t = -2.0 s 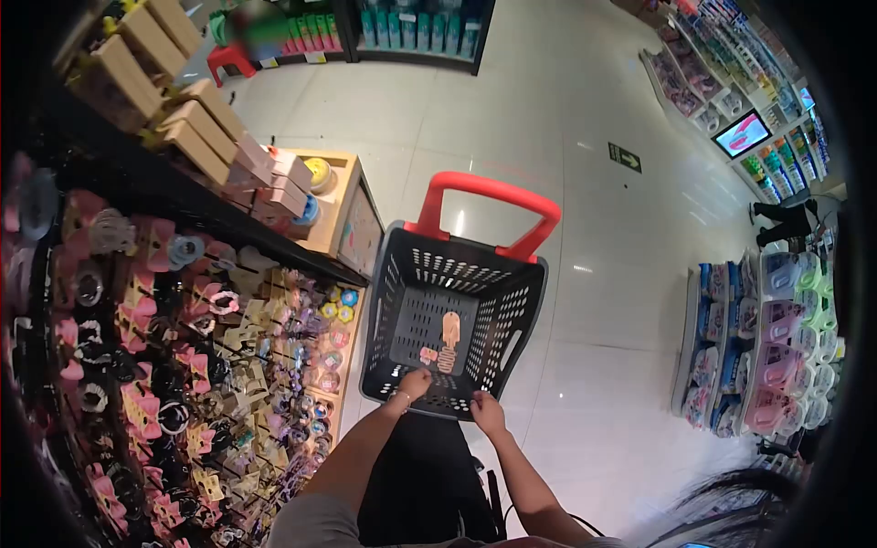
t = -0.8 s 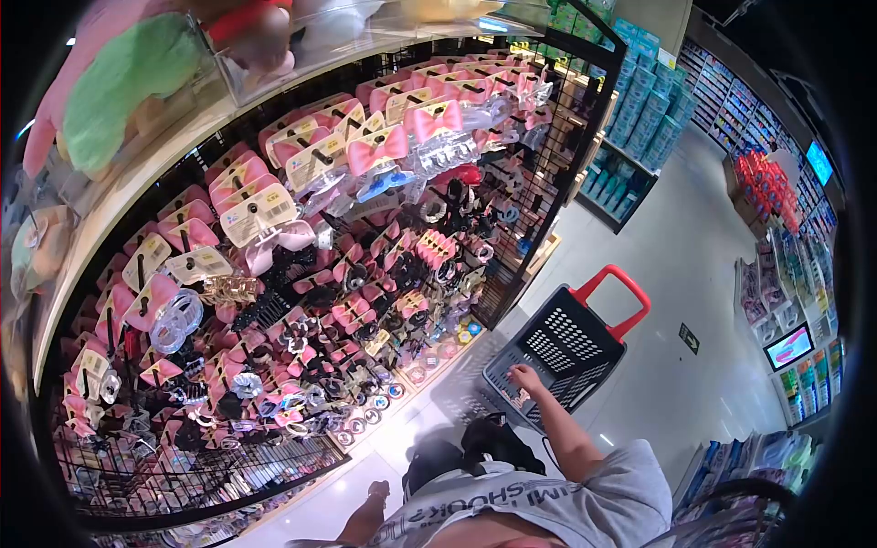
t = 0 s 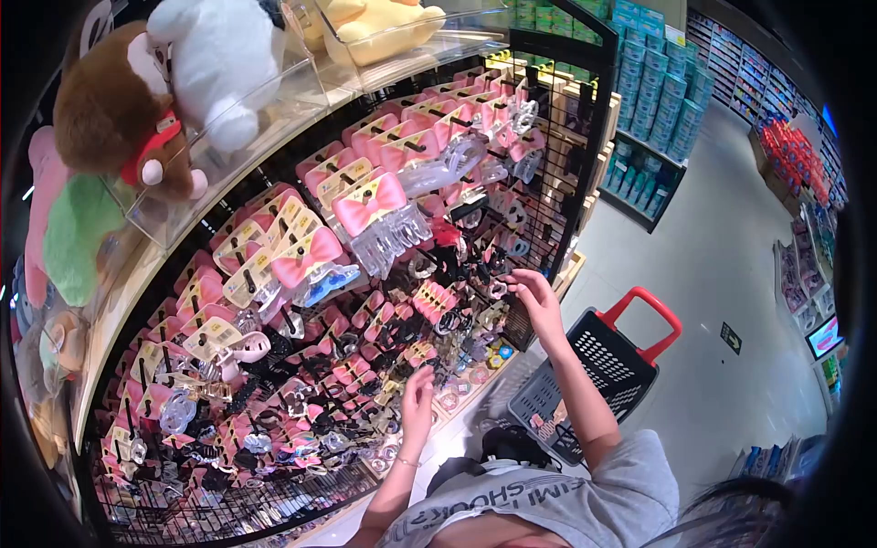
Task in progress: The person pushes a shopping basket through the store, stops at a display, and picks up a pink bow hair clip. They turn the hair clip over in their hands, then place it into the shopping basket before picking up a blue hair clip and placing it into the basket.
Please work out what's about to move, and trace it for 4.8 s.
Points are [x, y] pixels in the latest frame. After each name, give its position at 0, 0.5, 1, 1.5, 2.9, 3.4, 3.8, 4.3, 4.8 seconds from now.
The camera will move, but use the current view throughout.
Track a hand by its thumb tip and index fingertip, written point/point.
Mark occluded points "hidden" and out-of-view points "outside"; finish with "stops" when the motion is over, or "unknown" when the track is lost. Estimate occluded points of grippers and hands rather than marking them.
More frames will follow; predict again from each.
clear claw hair clip on pink bow card: [380, 223] [376, 223] [393, 227] [452, 321] outside outside outside outside [355, 535]
left hand: [430, 384]/[427, 370] [418, 301]/[382, 267] [438, 305]/[409, 271] [462, 357]/[450, 341] outside outside outside outside [354, 541]/[338, 525]
right hand: [519, 286]/[515, 273] [442, 268]/[429, 227] [462, 259]/[448, 215] [499, 336]/[488, 312] [378, 544]/outside outside outside outside/[356, 542] [383, 547]/[359, 517]

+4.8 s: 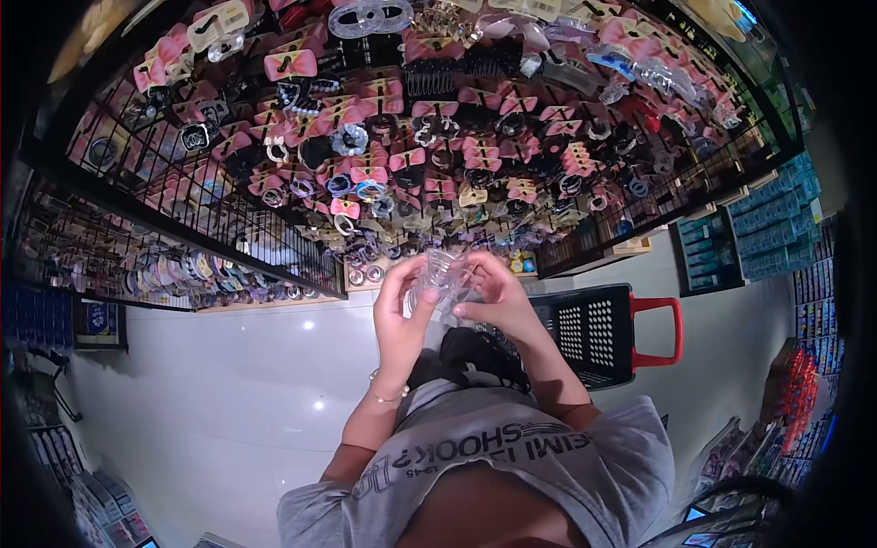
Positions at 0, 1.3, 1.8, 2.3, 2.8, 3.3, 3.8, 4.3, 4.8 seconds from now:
clear claw hair clip on pink bow card: [444, 279] [511, 176] [521, 188] [528, 209] [523, 236] [435, 281] [396, 339] [419, 355] [513, 369]
left hand: [435, 288]/[422, 260] [510, 194]/[494, 157] [520, 209]/[536, 200] [522, 232]/[498, 184] [516, 258]/[488, 218] [427, 302]/[388, 274] [374, 345]/[372, 320] [414, 368]/[399, 337] [510, 378]/[498, 351]
right hand: [455, 316]/[458, 263] [527, 197]/[525, 161] [534, 193]/[538, 179] [547, 197]/[552, 175] [550, 243]/[548, 214] [452, 285]/[451, 238] [406, 360]/[412, 303] [423, 378]/[431, 335] [516, 388]/[522, 349]

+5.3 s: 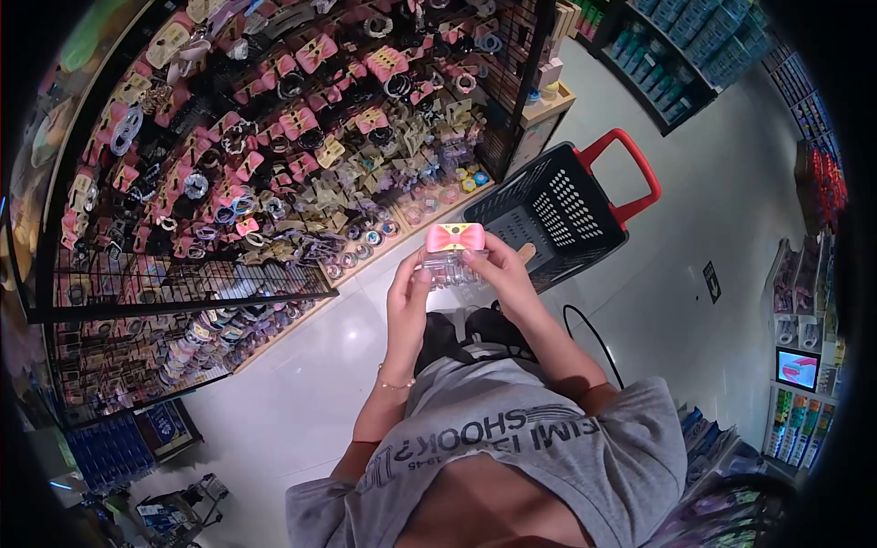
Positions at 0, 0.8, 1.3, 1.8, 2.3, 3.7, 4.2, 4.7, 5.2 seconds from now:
clear claw hair clip on pink bow card: [454, 253] [465, 228] [474, 256] [508, 259] [497, 244] [497, 256] stops
left hand: [423, 268]/[427, 249] [441, 229]/[448, 230] [470, 242]/[466, 243] [507, 247]/[502, 248] [491, 233]/[488, 232] [476, 216]/[474, 218] [421, 264]/[419, 265] [397, 258]/[403, 258] [292, 229]/[305, 217]
right hand: [464, 256]/[457, 237] [477, 225]/[474, 222] [481, 261]/[483, 263] [513, 265]/[513, 263] [499, 240]/[497, 241] [508, 278]/[508, 282] [507, 301]/[508, 308] [484, 268]/[487, 273] [321, 226]/[318, 218]

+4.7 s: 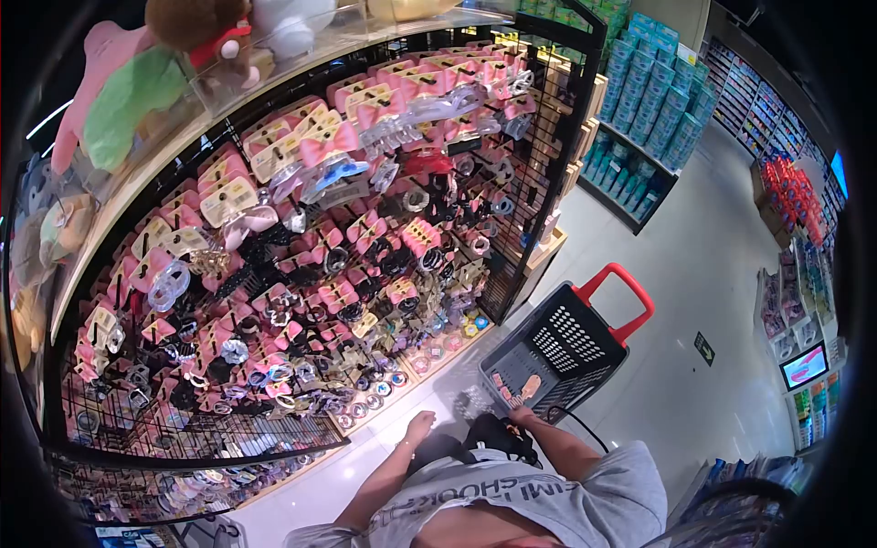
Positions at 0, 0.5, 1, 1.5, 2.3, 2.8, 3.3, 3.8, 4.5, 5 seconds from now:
blue claw hair clip on pink bow card: [518, 119] [518, 119] [518, 119] [518, 119] [522, 118] [533, 142] [440, 204] [341, 311] [340, 372] [306, 416]
left hand: [431, 416]/[435, 415] [353, 408]/[360, 394] [396, 354]/[398, 335] [520, 189]/[515, 160] [535, 153]/[526, 131] [536, 166]/[530, 149] [427, 206]/[398, 191] [313, 322]/[300, 312] [319, 389]/[308, 368] [289, 436]/[277, 414]
right hand: [509, 412]/[512, 416] [378, 403]/[370, 394] [415, 339]/[404, 329] [532, 165]/[531, 152] [536, 105]/[531, 104] [555, 130]/[549, 132] [464, 196]/[455, 188] [352, 293]/[348, 288] [345, 378]/[347, 350] [308, 427]/[307, 395]

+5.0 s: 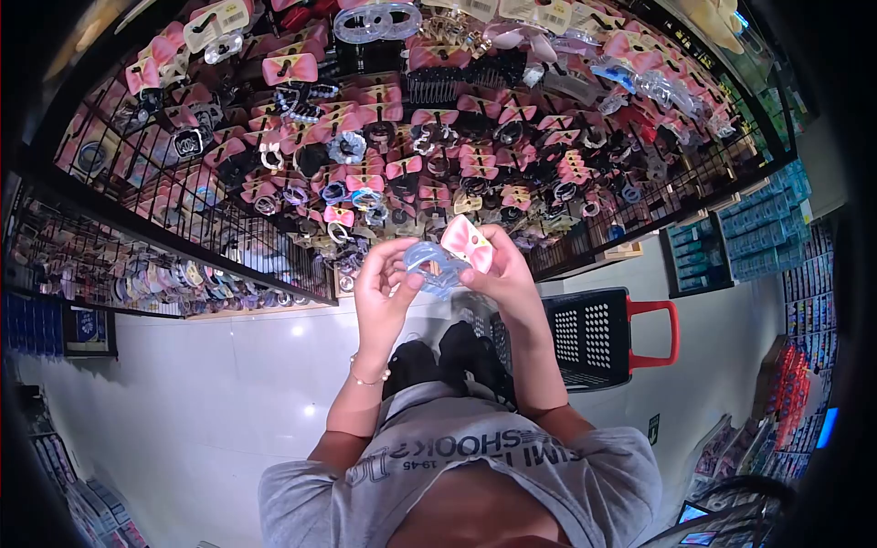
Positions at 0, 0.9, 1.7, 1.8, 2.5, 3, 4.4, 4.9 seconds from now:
blue claw hair clip on pink bow card: [448, 260] [481, 207] [513, 139] [513, 137] [532, 130] [526, 141] [464, 289] [493, 303]
left hand: [425, 273]/[410, 240] [485, 230]/[455, 185] [524, 140]/[499, 108] [529, 140]/[503, 105] [533, 139]/[511, 104] [526, 166]/[542, 137] [466, 317]/[461, 275] [470, 307]/[487, 299]
right hand: [460, 274]/[465, 238] [506, 218]/[489, 191] [549, 142]/[515, 132] [553, 138]/[506, 129] [570, 134]/[535, 116] [561, 142]/[531, 126] [479, 297]/[479, 262] [532, 326]/[531, 297]

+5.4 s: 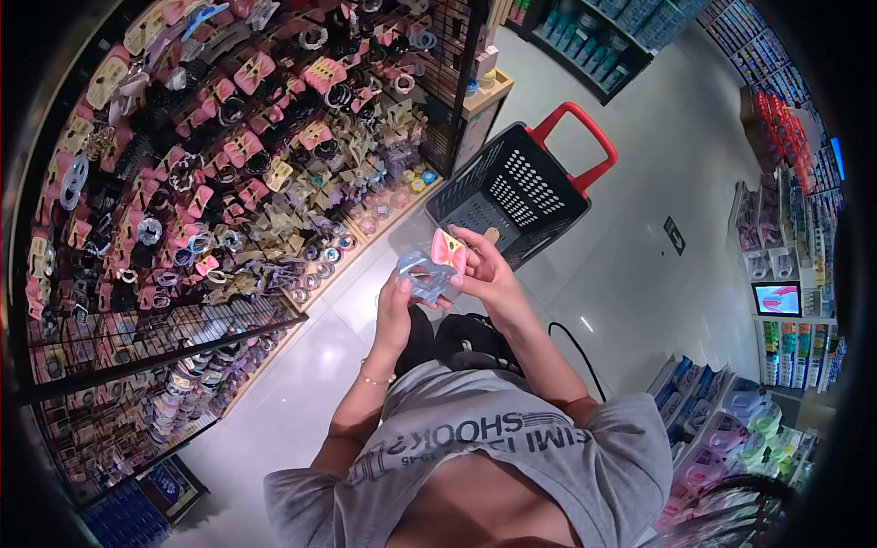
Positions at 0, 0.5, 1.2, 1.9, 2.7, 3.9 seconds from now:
blue claw hair clip on pink bow card: [432, 267] [487, 270] [473, 226] [487, 218] [465, 235] [471, 205]
left hand: [402, 276]/[424, 267] [469, 273]/[480, 268] [460, 218]/[465, 228] [479, 211]/[476, 223] [460, 233]/[458, 233] [451, 225]/[449, 229]
right hand: [453, 282]/[455, 232] [516, 282]/[510, 252] [485, 229]/[484, 232] [492, 218]/[494, 223] [475, 240]/[476, 242] [519, 242]/[514, 242]

